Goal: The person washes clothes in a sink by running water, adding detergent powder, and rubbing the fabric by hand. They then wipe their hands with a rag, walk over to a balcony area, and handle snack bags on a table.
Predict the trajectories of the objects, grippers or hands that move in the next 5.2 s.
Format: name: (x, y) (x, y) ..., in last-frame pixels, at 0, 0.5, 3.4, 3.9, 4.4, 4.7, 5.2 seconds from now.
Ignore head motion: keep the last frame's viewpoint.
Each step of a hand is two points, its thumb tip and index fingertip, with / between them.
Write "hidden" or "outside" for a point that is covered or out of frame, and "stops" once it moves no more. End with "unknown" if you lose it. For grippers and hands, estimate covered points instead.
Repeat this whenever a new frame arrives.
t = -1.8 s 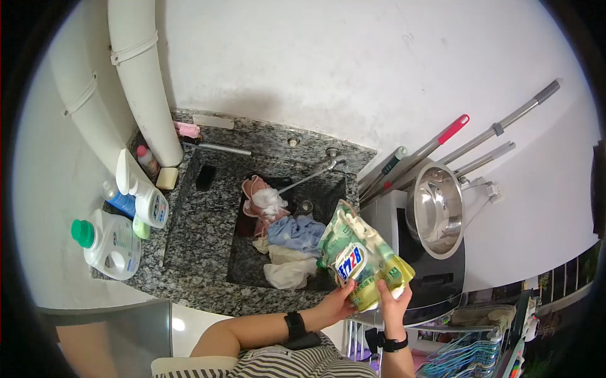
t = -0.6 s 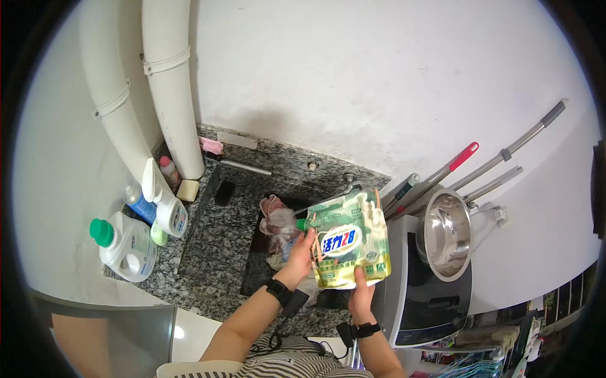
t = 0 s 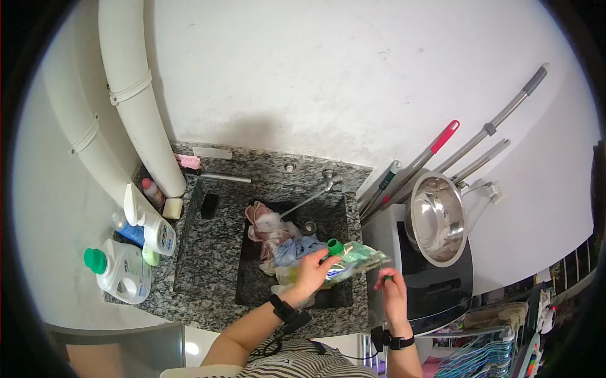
green detergent refill pouch: (348, 263) (351, 278) hidden hidden hidden (435, 291) (464, 225)
green pouch screw cap: (387, 278) (358, 262) hidden hidden hidden (429, 252) (480, 190)
left hand: (337, 256)/(336, 249) (344, 272)/(344, 262) unknown
right hand: (383, 279)/(377, 272) (356, 265)/(355, 251) unknown

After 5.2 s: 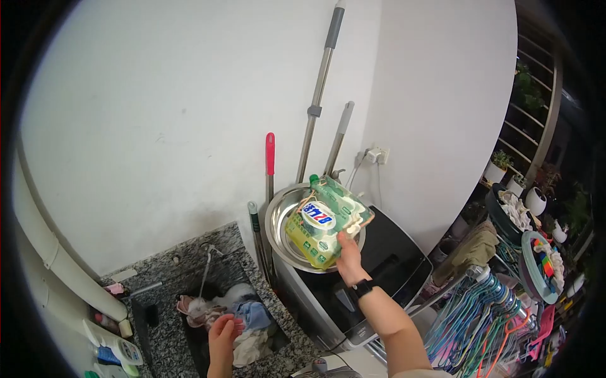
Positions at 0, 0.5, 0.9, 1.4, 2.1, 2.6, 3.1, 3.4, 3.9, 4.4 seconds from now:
green detergent refill pouch: (325, 220) (311, 233) (318, 230) (337, 210) (384, 202) (377, 200) (369, 201) stops
green pouch screw cap: (314, 180) (284, 204) (290, 200) (300, 180) (376, 175) stops
left hand: (228, 318)/(231, 314) (200, 347)/(202, 344) (211, 347)/(214, 343) (234, 345)/(237, 343) (242, 346)/(245, 345) (241, 347)/(245, 345) (217, 347)/(222, 345) (215, 341)/(218, 340) (183, 301)/(189, 299) (193, 280)/(201, 277)
right hand: (342, 231)/(339, 225) (337, 243)/(355, 227) (346, 239)/(352, 236) (370, 212)/(367, 213) (396, 214)/(394, 212) (383, 220)/(386, 217) (369, 227)/(374, 221) (372, 227)/(381, 221) (260, 275)/(257, 274) (211, 270)/(207, 270)

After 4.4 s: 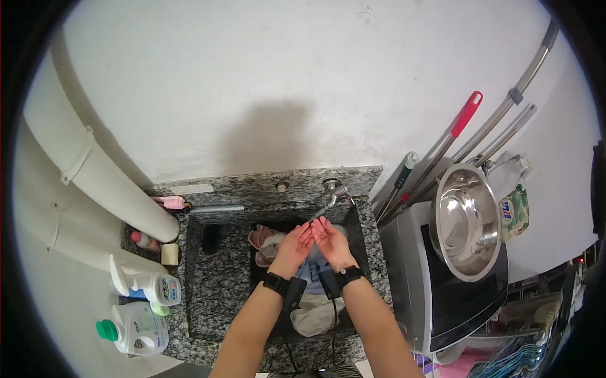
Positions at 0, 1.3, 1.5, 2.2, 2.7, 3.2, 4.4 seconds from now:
light blue garment: (313, 267) (313, 267) (313, 267) (313, 267) (313, 267) (313, 267) (329, 253)
pink garment with straps: (267, 243) (267, 243) (267, 243) (267, 243) (267, 243) (267, 243) (277, 255)
left hand: (297, 223)/(307, 221) (323, 273)/(323, 265) (341, 286)/(339, 277) (350, 316)/(350, 314) (269, 254)/(275, 253) (289, 260)/(292, 261) (287, 267)/(282, 257)
right hand: (329, 218)/(320, 215) (320, 237)/(323, 231) (328, 241)/(332, 235) (324, 258)/(323, 255) (303, 309)/(298, 298) (295, 341)/(287, 327) (309, 261)/(310, 255)

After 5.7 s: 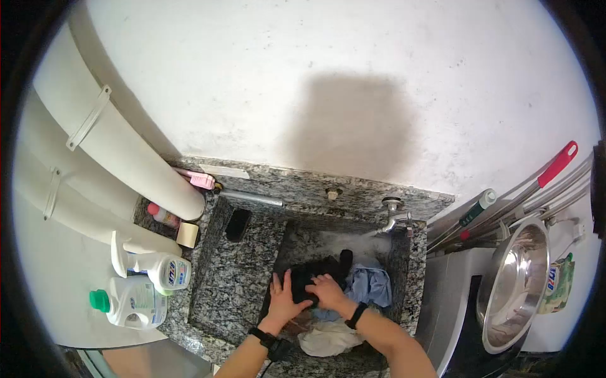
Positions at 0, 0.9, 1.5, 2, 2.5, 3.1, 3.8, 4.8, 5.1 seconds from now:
light blue garment: (367, 285) (352, 282) (308, 283) (306, 292) (309, 287) (330, 283) (330, 283) (339, 286) (314, 285)
pink garment with straps: (298, 325) (302, 312) (291, 327) stops
black garment: (311, 277) (287, 264) stops
left hand: (311, 299)/(288, 270) (312, 310)/(298, 283) (291, 339)/(286, 324) (269, 352)/(263, 340) (271, 355)/(267, 343) (272, 364)/(268, 352) (263, 366)/(258, 355) (265, 364)/(260, 352) (269, 362)/(264, 350)
right hand: (320, 295)/(311, 287) (339, 281)/(349, 254) (302, 283)/(313, 262) (302, 327)/(291, 307) (308, 302)/(307, 289) (350, 235)/(346, 235) (339, 237)/(337, 236) (323, 294)/(320, 279) (335, 293)/(326, 274)

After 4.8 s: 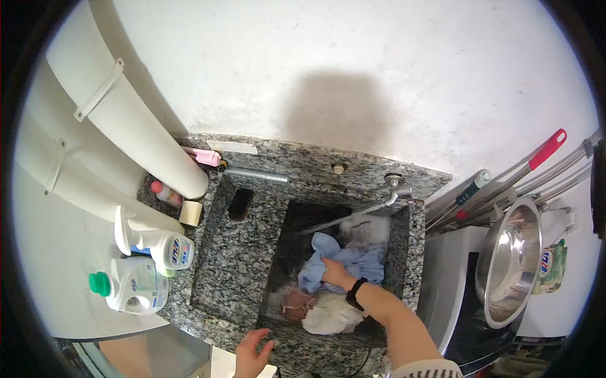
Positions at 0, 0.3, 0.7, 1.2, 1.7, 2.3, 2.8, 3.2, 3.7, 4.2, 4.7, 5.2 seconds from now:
light blue garment: (341, 264) (319, 259) (347, 254) (349, 248) stops
white garment: (330, 318) (330, 318) (330, 318) (325, 318) (319, 293) (314, 306) (301, 290) (306, 313) (298, 313) stops
cream printed garment: (339, 301) (339, 301) (339, 301) (339, 301) (339, 301) (339, 301) (339, 301) (339, 301) (329, 301) (318, 299) (332, 300) (335, 290)
left hand: (272, 341)/(267, 330) (278, 339)/(272, 327) (277, 342)/(270, 332) (275, 345)/(269, 333) (270, 344)/(264, 333) (272, 346)/(266, 334) (265, 352)/(258, 341) (260, 349)/(253, 336) (264, 349)/(258, 338) (265, 355)/(260, 342) (263, 350)/(256, 337) (259, 355)/(252, 343)
right hand: (325, 272)/(322, 257) (339, 269)/(330, 250) (331, 274)/(336, 246) (328, 313)/(315, 290) (331, 291)/(323, 286) (324, 299)/(321, 288) (317, 285)/(316, 277) (328, 316)/(315, 313) (326, 308)/(320, 291) (333, 290)/(333, 278) (344, 313)/(343, 278) (322, 302)/(327, 275)

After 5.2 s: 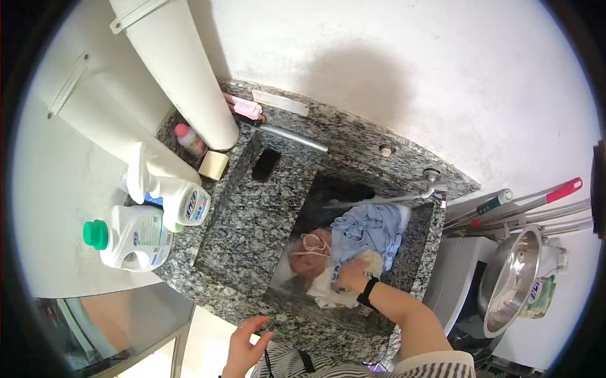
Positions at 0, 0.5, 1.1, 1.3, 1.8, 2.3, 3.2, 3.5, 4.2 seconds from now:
pink garment with straps: (311, 253) (298, 268) (330, 186) stops
white garment: (326, 293) (326, 293) (330, 292) (332, 295) (309, 270) stops
cream printed garment: (356, 271) (359, 267) (359, 267) (359, 267) (359, 267) (359, 267) (359, 267) (361, 276) (319, 216)
left hand: (272, 332)/(266, 318) (272, 331)/(267, 317) (278, 325)/(272, 311) (282, 327)/(276, 313) (283, 323)/(278, 307) (276, 325)/(270, 312) (282, 316)/(278, 302) (280, 316)/(276, 300) (275, 324)/(270, 308)
right hand: (332, 281)/(341, 254) (292, 254)/(289, 250) (324, 289)/(320, 266) (326, 291)/(321, 278) (342, 302)/(329, 277) (310, 289)/(297, 263) (321, 297)/(312, 278) (350, 288)/(345, 267) (329, 250)/(317, 233)

